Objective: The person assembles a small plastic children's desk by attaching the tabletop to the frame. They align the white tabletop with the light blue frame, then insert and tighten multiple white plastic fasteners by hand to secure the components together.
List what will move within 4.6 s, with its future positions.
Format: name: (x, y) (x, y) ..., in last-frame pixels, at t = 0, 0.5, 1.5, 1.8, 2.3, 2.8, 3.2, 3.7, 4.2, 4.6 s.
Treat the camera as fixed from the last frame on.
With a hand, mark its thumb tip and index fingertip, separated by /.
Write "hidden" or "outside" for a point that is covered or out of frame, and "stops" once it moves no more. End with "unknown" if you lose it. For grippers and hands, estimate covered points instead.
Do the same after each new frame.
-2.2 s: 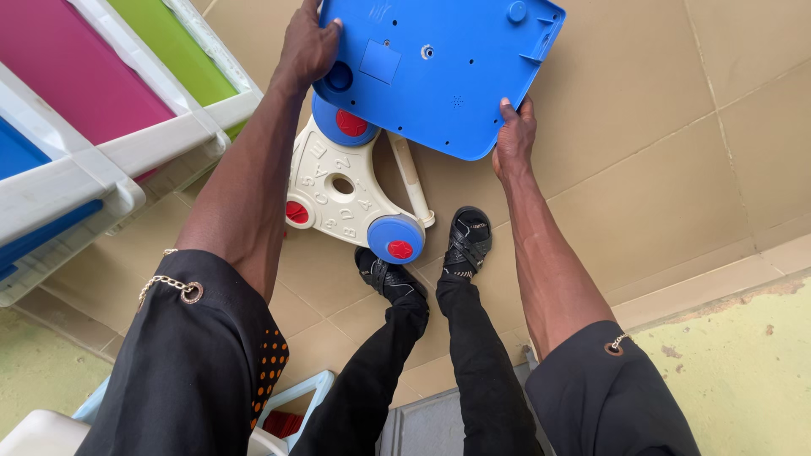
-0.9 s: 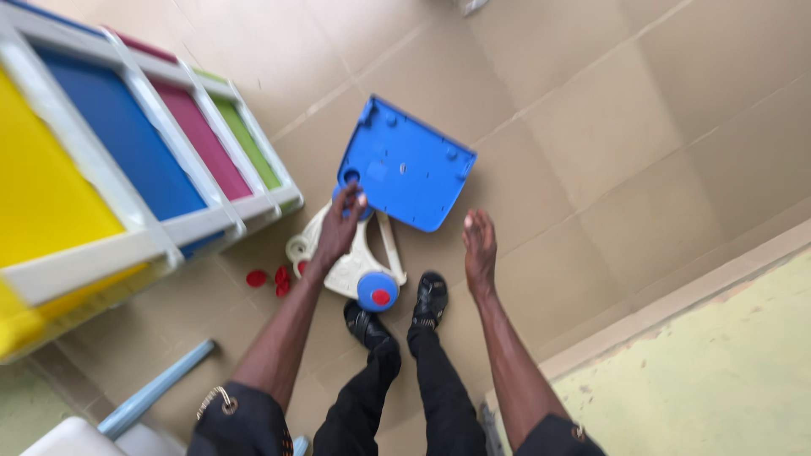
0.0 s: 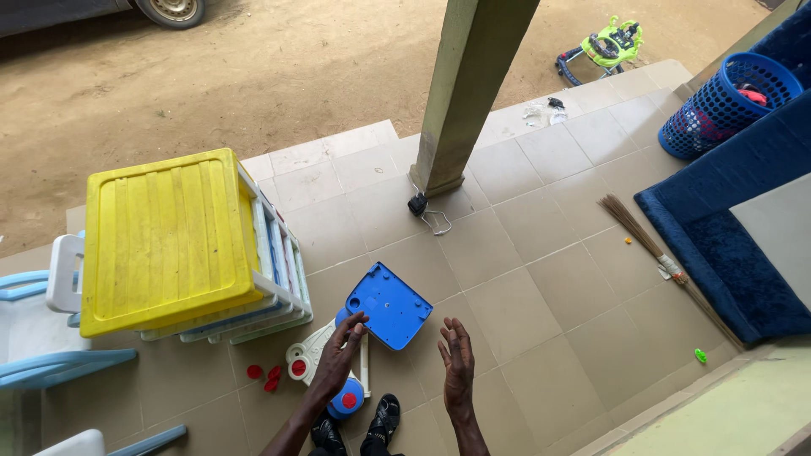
left hand: (360, 328)/(364, 314) (370, 357)/(377, 340) (352, 386)/(364, 363) (338, 403)/(352, 377) outside/(299, 453) outside outside outside outside outside
right hand: (455, 335)/(453, 318) (456, 369)/(450, 347) (445, 392)/(438, 366) (434, 416)/(426, 385) outside/(392, 452) outside outside outside outside outside

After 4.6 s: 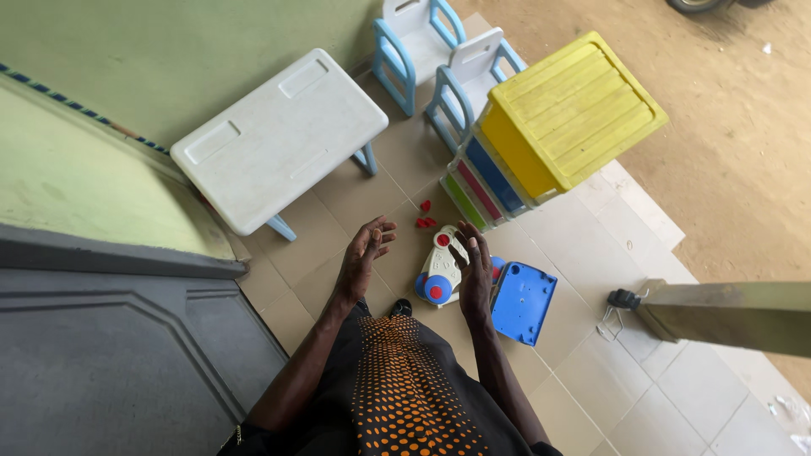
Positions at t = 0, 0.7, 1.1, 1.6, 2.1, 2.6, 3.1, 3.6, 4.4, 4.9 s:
left hand: (377, 233)/(384, 219) (280, 215)/(293, 201) (258, 200)/(273, 188) (247, 178)/(260, 169) (260, 139)/(268, 134) (266, 144)/(271, 142) (243, 135)/(250, 135) (211, 100)/(224, 101) (213, 82)/(228, 87) (214, 83)/(225, 90)
right hand: (474, 242)/(465, 225) (388, 200)/(381, 186) (358, 184)/(355, 170) (339, 144)/(332, 136) (341, 95)/(332, 94) (339, 90)/(330, 92) (316, 83)/(310, 88) (297, 58)/(293, 60) (294, 49)/(293, 55) (289, 34)/(286, 44)

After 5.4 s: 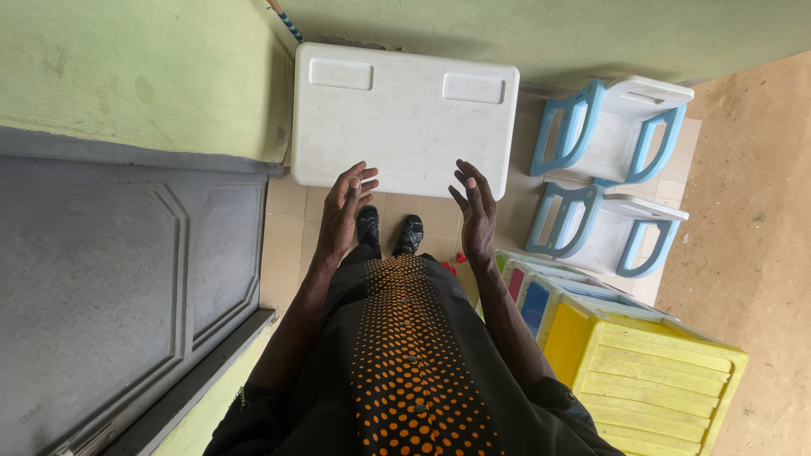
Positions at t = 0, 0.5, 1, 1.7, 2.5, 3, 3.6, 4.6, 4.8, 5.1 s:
white and light blue children's desk: (404, 122) (404, 122) (404, 122) (404, 122) (404, 122) (400, 141) (400, 144) stops
left hand: (356, 180)/(364, 164) (355, 178)/(360, 162) (342, 147)/(346, 138) (322, 134)/(315, 128) (311, 146)/(290, 138) (313, 146)/(293, 135) (315, 146)/(292, 140) (314, 146)/(298, 140) (315, 148)/(299, 143) (316, 149)/(304, 144)
right hand: (472, 181)/(464, 163) (481, 178)/(474, 163) (467, 159)/(465, 150) (478, 150)/(486, 148) (485, 152)/(519, 146) (479, 155)/(519, 151) (478, 153)/(512, 152) (480, 153)/(509, 152) (479, 155)/(509, 155) (481, 161)/(511, 163)

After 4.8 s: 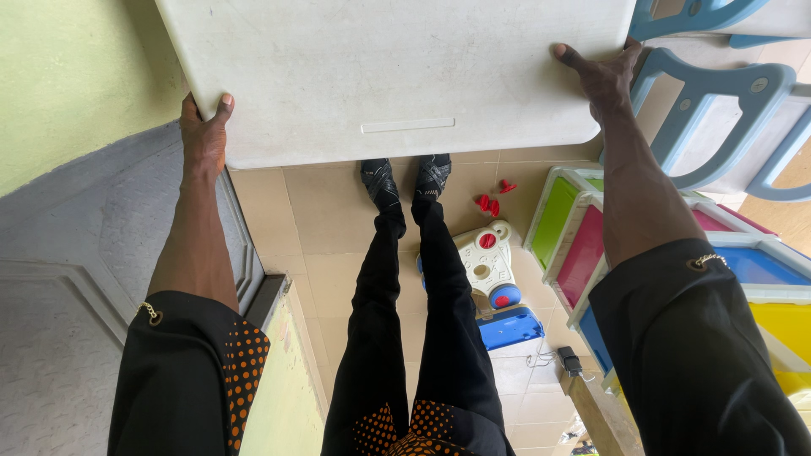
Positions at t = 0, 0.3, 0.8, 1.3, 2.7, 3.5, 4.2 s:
white and light blue children's desk: (398, 61) (409, 62) (458, 59) (504, 39) outside outside outside
left hand: (236, 99)/(207, 89) (239, 103)/(216, 91) (278, 104)/(256, 92) (293, 97)/(287, 92) (310, 91)/(320, 92) (323, 91)/(325, 93) (333, 36)/(339, 14)
right hand: (558, 52)/(618, 37) (564, 70)/(622, 56) (615, 80)/(676, 71) (695, 92)/(749, 80) (746, 117)/outside (609, 122)/(678, 58) (444, 109)/(500, 47)

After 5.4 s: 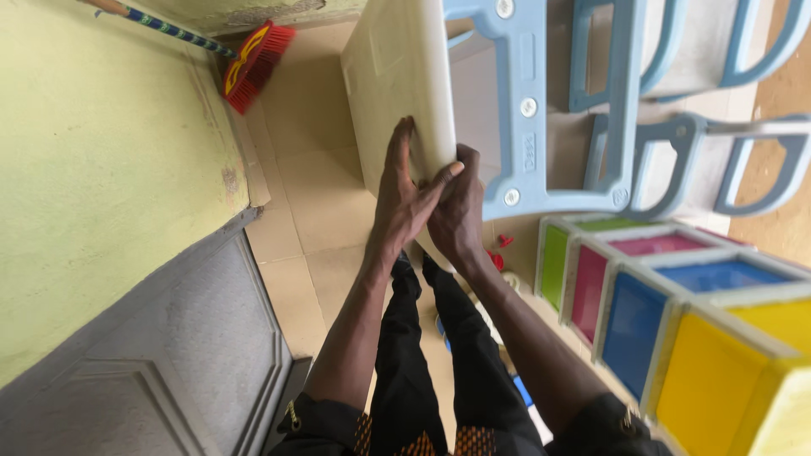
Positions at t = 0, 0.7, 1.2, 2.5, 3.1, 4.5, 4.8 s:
white and light blue children's desk: (488, 108) (512, 125) (513, 111) (504, 122) (480, 114) (439, 123) (438, 123)
left hand: (460, 166)/(405, 114) (460, 165)/(424, 116) (450, 167)/(417, 123) (405, 177)/(375, 131) (382, 145)/(349, 152) (318, 154)/(300, 157) (315, 150)/(295, 154)
right hand: (420, 173)/(450, 153) (432, 181)/(458, 163) (442, 171)/(448, 170) (386, 223)/(420, 156) (354, 237)/(374, 170) (466, 235)/(470, 201) (455, 231)/(467, 200)

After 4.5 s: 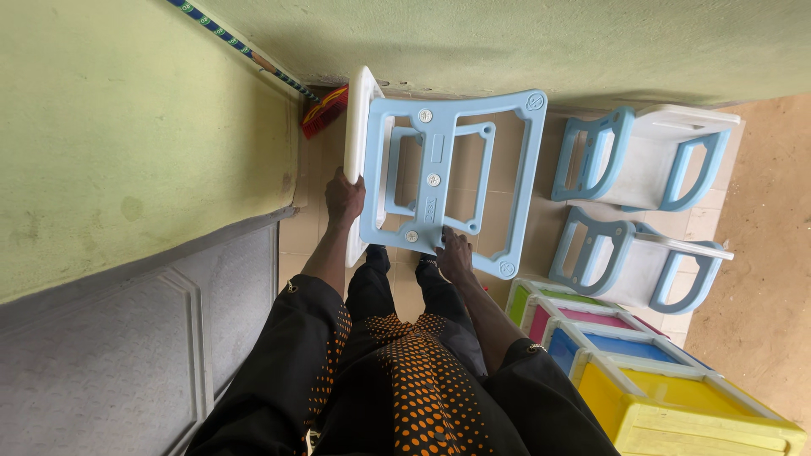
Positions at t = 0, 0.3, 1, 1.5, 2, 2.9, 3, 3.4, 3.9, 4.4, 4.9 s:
white and light blue children's desk: (433, 177) (433, 177) (400, 173) (402, 172) (418, 175) (413, 167) (414, 165) (402, 169) (378, 165) (342, 158) (316, 159)
left hand: (360, 176)/(349, 175) (359, 173)/(347, 172) (320, 168)/(314, 168) (326, 176)/(306, 168) (341, 194)/(330, 194) (349, 188)/(313, 165) (359, 188)/(339, 162) (394, 172)/(390, 171) (373, 173)/(376, 177) (336, 168)/(343, 168) (313, 169)/(319, 166)
right hand: (435, 250)/(443, 230) (429, 247)/(442, 229) (397, 242)/(412, 225) (398, 242)/(412, 225) (411, 237)/(426, 219) (411, 195)/(428, 171) (410, 194)/(426, 170) (395, 193)/(413, 169) (371, 190)/(389, 166) (328, 182)/(345, 158) (304, 182)/(318, 158)

